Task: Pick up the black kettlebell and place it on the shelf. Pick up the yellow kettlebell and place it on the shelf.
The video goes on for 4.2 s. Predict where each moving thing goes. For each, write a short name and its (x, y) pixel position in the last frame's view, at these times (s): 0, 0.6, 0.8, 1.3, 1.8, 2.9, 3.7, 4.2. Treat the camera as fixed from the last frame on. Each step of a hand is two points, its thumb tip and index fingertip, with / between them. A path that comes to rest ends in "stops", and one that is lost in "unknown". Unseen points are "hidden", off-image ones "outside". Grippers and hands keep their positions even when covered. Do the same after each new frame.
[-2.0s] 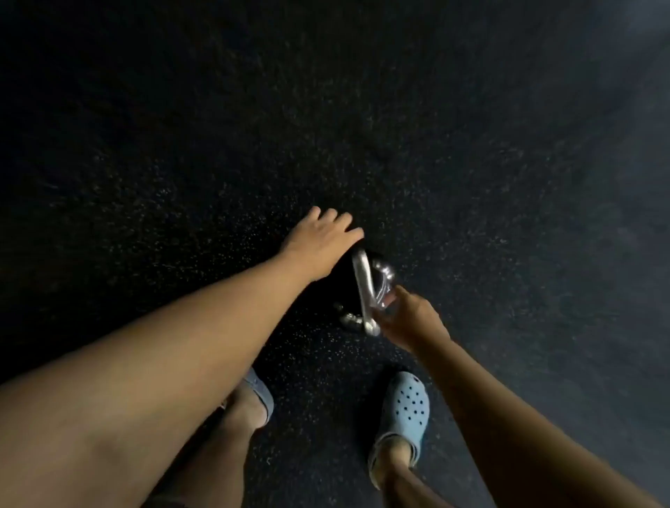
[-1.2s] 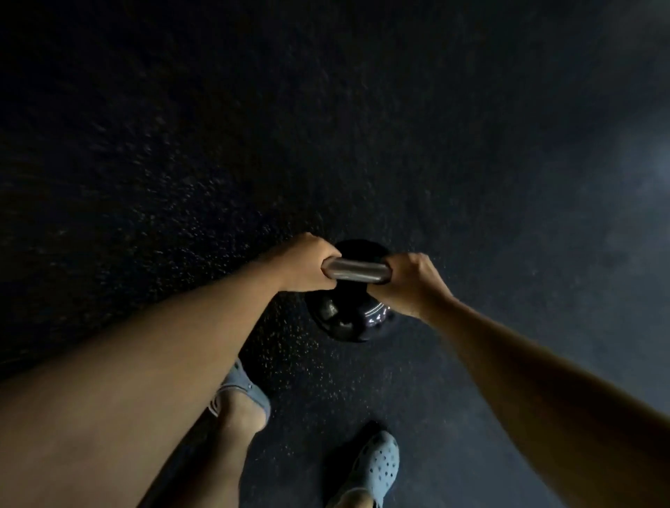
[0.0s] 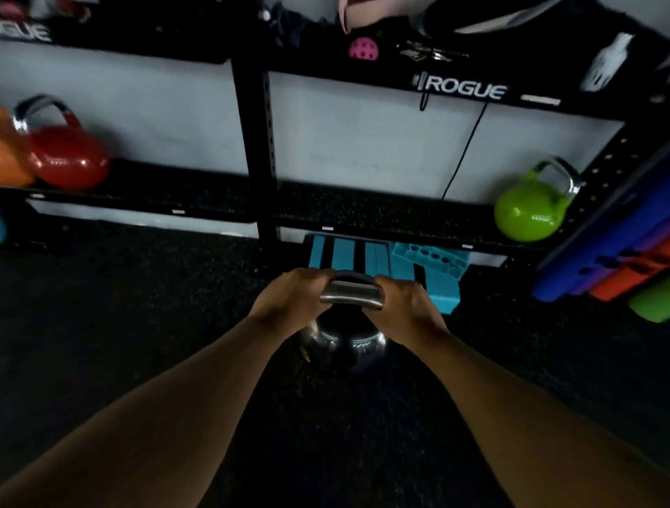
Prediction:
black kettlebell: (345, 325) (340, 192) (341, 180) (340, 180) stops
yellow kettlebell: (205, 436) (205, 436) (205, 436) (205, 436) (205, 436) (205, 436) (182, 437) (179, 405)
left hand: (331, 294)/(339, 288) (331, 169)/(331, 162) (332, 157)/(334, 146) (334, 154)/(333, 148) (335, 152)/(332, 146) (215, 241)/(204, 229) (182, 447)/(172, 453) (147, 408)/(147, 408)
right hand: (363, 303)/(364, 290) (352, 174)/(354, 166) (352, 161)/(355, 152) (355, 157)/(360, 153) (355, 156)/(359, 152) (233, 204)/(221, 198) (184, 411)/(180, 405) (177, 381)/(176, 377)

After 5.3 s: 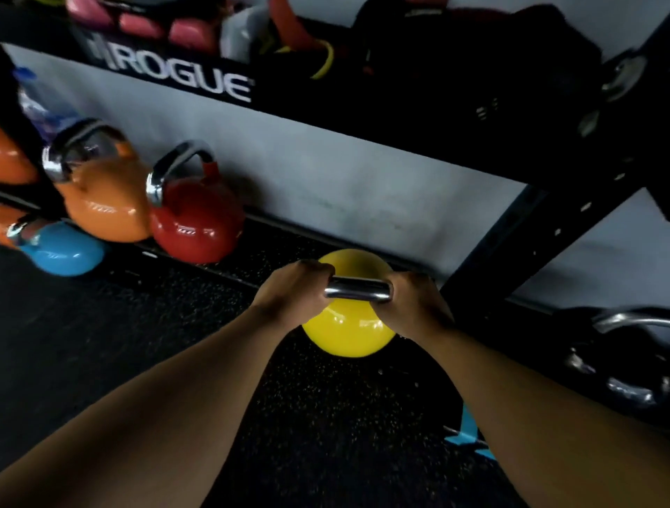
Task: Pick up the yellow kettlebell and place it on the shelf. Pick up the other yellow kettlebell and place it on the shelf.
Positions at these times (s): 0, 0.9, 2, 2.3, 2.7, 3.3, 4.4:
yellow kettlebell: (351, 304) (379, 281) stops
left hand: (333, 286)/(327, 282) (374, 234)/(378, 223) (167, 326)/(176, 306) outside unknown
right hand: (376, 293)/(380, 287) (414, 250)/(420, 237) (219, 278)/(215, 267) outside outside outside outside

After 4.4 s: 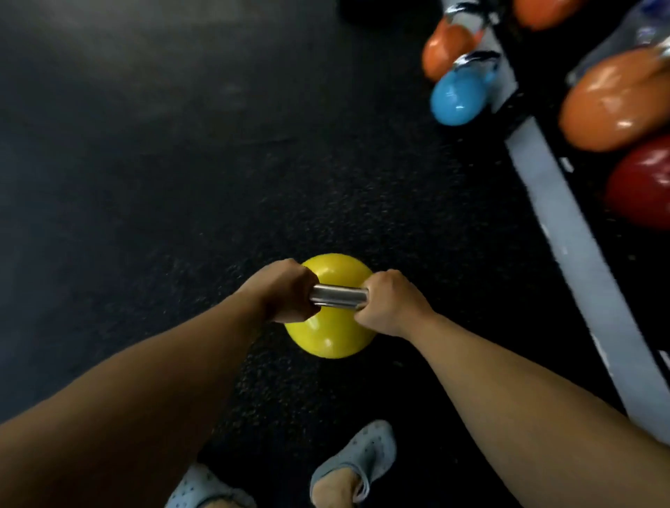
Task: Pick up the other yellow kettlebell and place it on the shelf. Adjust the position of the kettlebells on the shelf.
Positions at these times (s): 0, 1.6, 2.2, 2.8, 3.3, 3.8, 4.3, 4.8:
yellow kettlebell: (332, 305) outside outside outside stops
right hand: (361, 309)/(369, 308) outside outside outside outside outside outside outside

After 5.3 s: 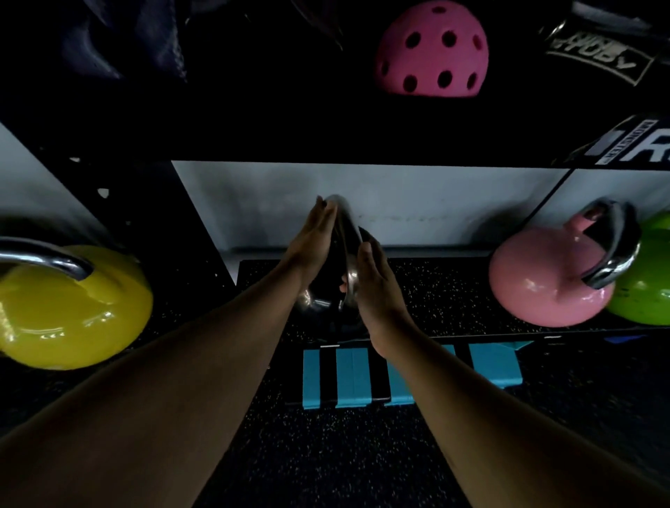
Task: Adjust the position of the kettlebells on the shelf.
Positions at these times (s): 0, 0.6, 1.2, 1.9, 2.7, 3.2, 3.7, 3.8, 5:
left hand: (332, 206)/(321, 195) (325, 203)/(322, 195) (325, 206)/(323, 200) (210, 322)/(221, 295) outside outside outside/(5, 208) (3, 213)/(16, 204) (7, 197)/(52, 193)
right hand: (366, 244)/(356, 230) (357, 246)/(352, 225) (353, 244)/(353, 224) (281, 272)/(287, 252) outside/(18, 247) outside/(31, 245) outside/(10, 254) outside outside/(10, 226)

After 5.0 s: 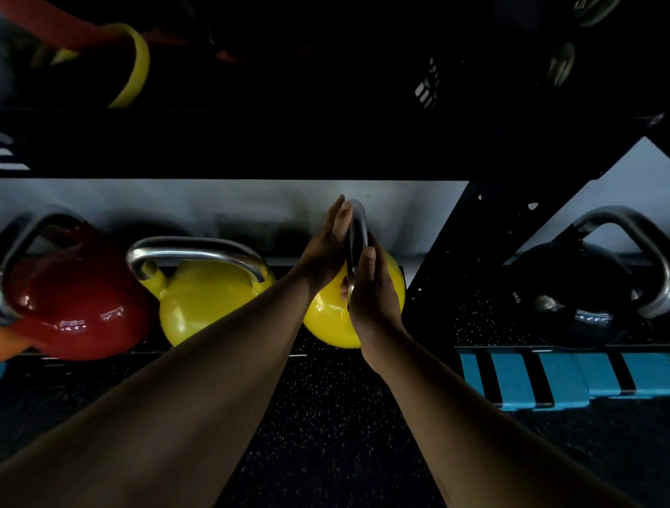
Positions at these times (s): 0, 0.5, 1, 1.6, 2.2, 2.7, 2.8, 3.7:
left hand: (350, 206)/(344, 201) (348, 209)/(350, 203) (351, 212)/(341, 208) (175, 233)/(176, 236) (170, 231)/(173, 233) (190, 222)/(198, 214) (186, 214)/(200, 210) (176, 212)/(206, 217)
right hand: (367, 248)/(356, 233) (367, 250)/(360, 230) (357, 254)/(358, 231) (211, 247)/(232, 227) (174, 259)/(212, 273) (198, 251)/(204, 240) (193, 250)/(203, 234) (177, 251)/(193, 230)

